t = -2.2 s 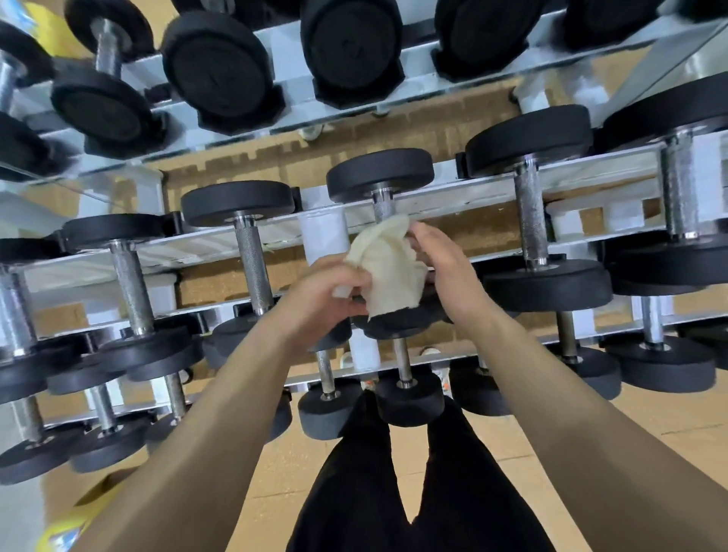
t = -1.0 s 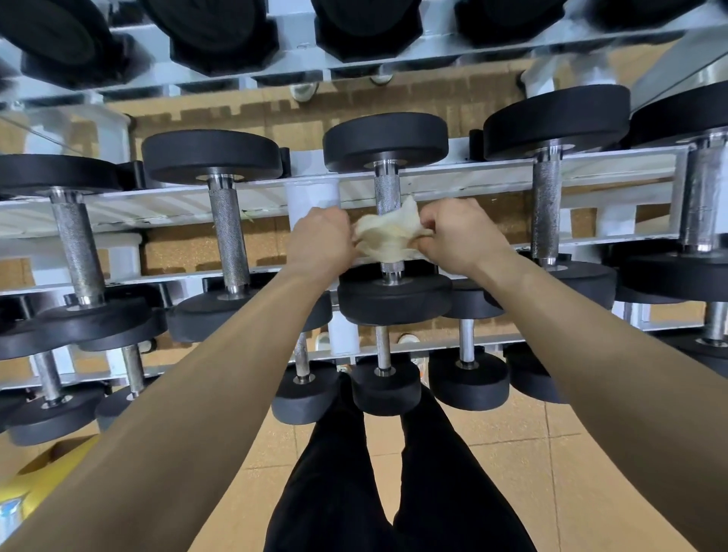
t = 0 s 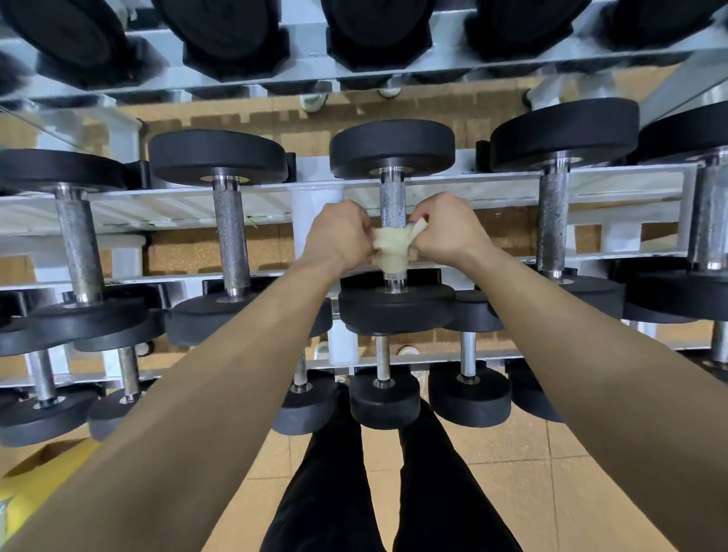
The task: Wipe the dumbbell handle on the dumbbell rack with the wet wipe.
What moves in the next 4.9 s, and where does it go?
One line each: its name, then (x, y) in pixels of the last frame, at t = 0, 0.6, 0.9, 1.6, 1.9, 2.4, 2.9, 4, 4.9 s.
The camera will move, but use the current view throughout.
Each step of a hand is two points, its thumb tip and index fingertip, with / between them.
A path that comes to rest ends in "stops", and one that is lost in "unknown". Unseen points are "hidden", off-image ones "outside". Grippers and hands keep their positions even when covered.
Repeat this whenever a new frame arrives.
white wet wipe: (392, 247) (400, 228) (412, 242) (610, 311) (663, 311) (592, 238) (556, 210) (537, 221) (556, 221)
left hand: (362, 242)/(368, 240) (359, 225)/(346, 230) (349, 252)/(330, 250) (545, 313)/(538, 294) (571, 314)/(560, 294) (513, 233)/(512, 227) (493, 217)/(490, 201) (547, 236)/(538, 236) (548, 238)/(535, 232)
right hand: (425, 238)/(422, 243) (433, 241)/(442, 248) (469, 273)/(443, 244) (703, 321)/(668, 259) outside (652, 237)/(655, 179) (620, 202)/(620, 173) (529, 220)/(515, 223) (556, 187)/(550, 190)

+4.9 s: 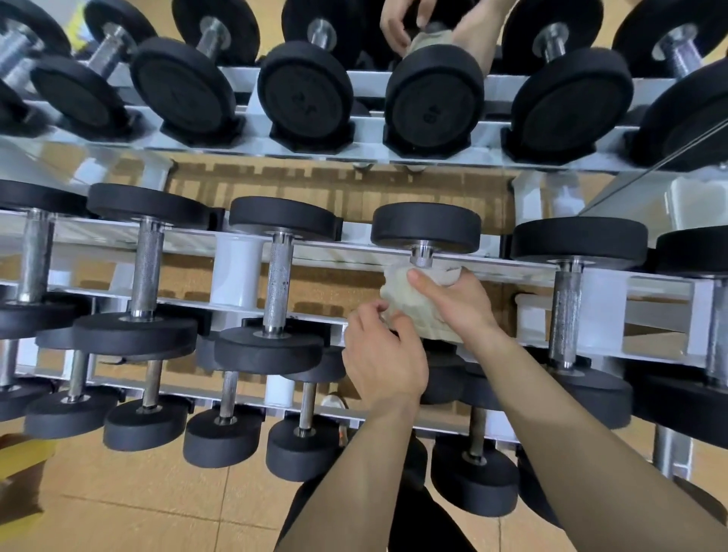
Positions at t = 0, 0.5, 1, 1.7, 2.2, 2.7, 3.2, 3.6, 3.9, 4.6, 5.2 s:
white wet wipe: (414, 298) (425, 279) (404, 280) (409, 288) (410, 282) (413, 293) (413, 287) (422, 297) (411, 299) (425, 319) (414, 315)
left hand: (393, 312)/(389, 305) (402, 311)/(400, 295) (399, 312)/(399, 302) (394, 309)/(388, 303) (394, 309)/(388, 304) (393, 309)/(389, 302) (394, 310)/(389, 305) (394, 309)/(390, 306) (393, 308)/(390, 306) (403, 300)/(402, 298) (361, 299)/(361, 287)
right hand: (409, 268)/(416, 270) (438, 280)/(439, 265) (387, 266)/(392, 270) (386, 279)/(396, 288) (388, 280)/(392, 283) (395, 253)/(408, 260) (382, 294)/(398, 295) (388, 275)/(408, 287) (389, 310)/(396, 323) (426, 316)/(434, 301) (461, 308)/(464, 286)

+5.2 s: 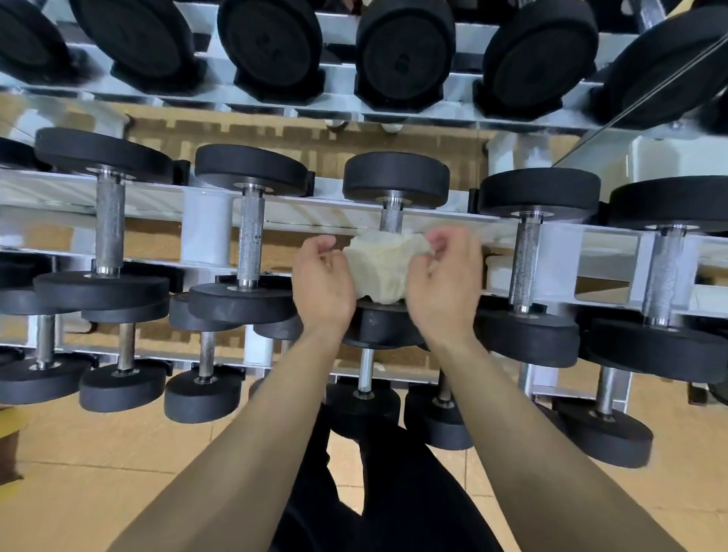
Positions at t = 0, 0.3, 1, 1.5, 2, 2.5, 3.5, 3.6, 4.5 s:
white wet wipe: (384, 264) (377, 250) (385, 274) (378, 260) (397, 289) (385, 278) (398, 261) (397, 262) (377, 262)
left hand: (334, 251)/(333, 239) (339, 263)/(339, 256) (339, 258)/(345, 258) (339, 255)/(347, 258) (355, 269)/(356, 252) (360, 246)/(358, 257) (410, 279)/(393, 271) (416, 284)/(400, 273) (385, 258)/(387, 262)
right hand: (428, 255)/(431, 235) (362, 263)/(368, 261) (353, 241)/(366, 247) (360, 215)/(379, 221) (387, 277)/(390, 264) (370, 255)/(381, 257) (430, 283)/(421, 273) (432, 283)/(421, 272) (433, 278)/(416, 278)

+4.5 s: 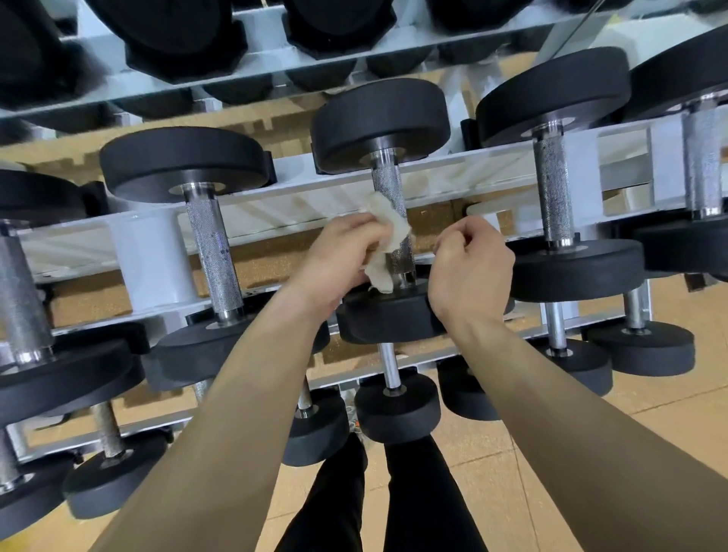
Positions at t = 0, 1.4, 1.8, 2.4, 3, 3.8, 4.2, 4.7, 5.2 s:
white wet wipe: (386, 237) (382, 245) (384, 239) (413, 253) (392, 252) (392, 255) (391, 259) (388, 239) (380, 215)
left hand: (395, 230)/(399, 233) (381, 250)/(383, 272) (382, 237)/(387, 266) (405, 225)/(402, 227) (368, 250)/(365, 255) (332, 255)/(347, 246) (349, 262)/(352, 256) (358, 239)/(348, 239) (343, 216)/(347, 216)
right hand: (461, 236)/(439, 242) (463, 234)/(442, 243) (464, 237)/(442, 245) (423, 250)/(422, 223) (409, 242)/(415, 241) (414, 262)/(423, 258) (417, 265)/(423, 255) (421, 215)/(426, 217) (412, 183)/(414, 187)

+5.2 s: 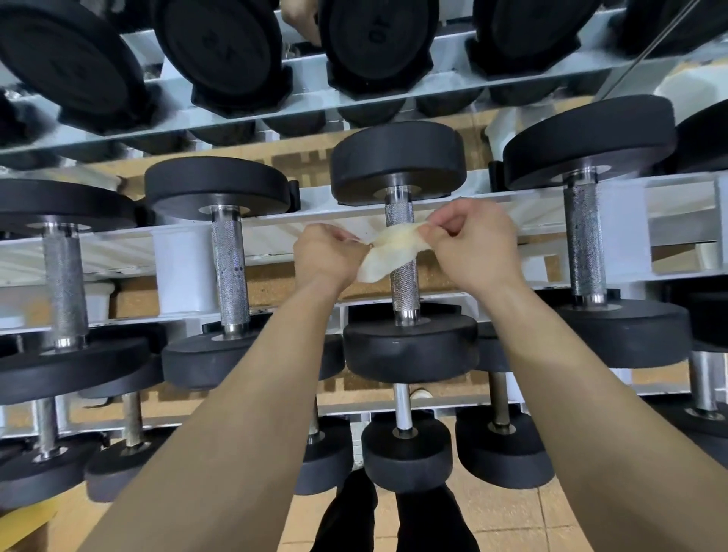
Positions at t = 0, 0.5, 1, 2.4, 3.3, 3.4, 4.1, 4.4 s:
white wet wipe: (392, 249) (400, 257) (396, 354) (384, 243) (386, 248) (384, 248) (406, 266) (408, 274)
left hand: (358, 247)/(360, 247) (361, 272)/(352, 283) (380, 323)/(382, 302) (334, 249)/(347, 248) (340, 245)/(353, 254) (338, 244)/(353, 252) (389, 243)/(387, 249) (447, 262)/(430, 270)
right hand: (427, 221)/(428, 224) (454, 255)/(450, 252) (419, 291)/(417, 303) (353, 216)/(363, 226) (362, 264)/(369, 261) (356, 229)/(370, 227) (441, 236)/(412, 235) (451, 276)/(438, 272)

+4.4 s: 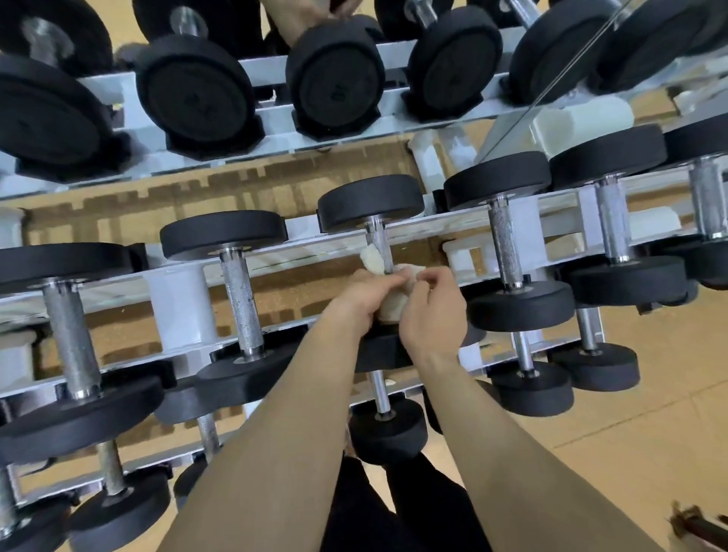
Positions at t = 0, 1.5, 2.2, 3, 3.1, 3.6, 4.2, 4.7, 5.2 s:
white wet wipe: (389, 285) (387, 281) (374, 248) (400, 261) (398, 274) (403, 254) (374, 331) (500, 366) outside
left hand: (419, 273)/(404, 279) (363, 253)/(379, 262) (356, 236)/(363, 236) (367, 238)/(402, 243) (374, 253)/(405, 258) (367, 246)/(392, 247) (358, 318)/(375, 322) (474, 362)/(500, 364) outside
right hand: (426, 283)/(416, 281) (425, 285)/(412, 295) (427, 283)/(412, 295) (428, 285)/(413, 295) (429, 285)/(412, 295) (428, 284)/(416, 294) (420, 282)/(407, 294) (512, 370)/(508, 349) outside

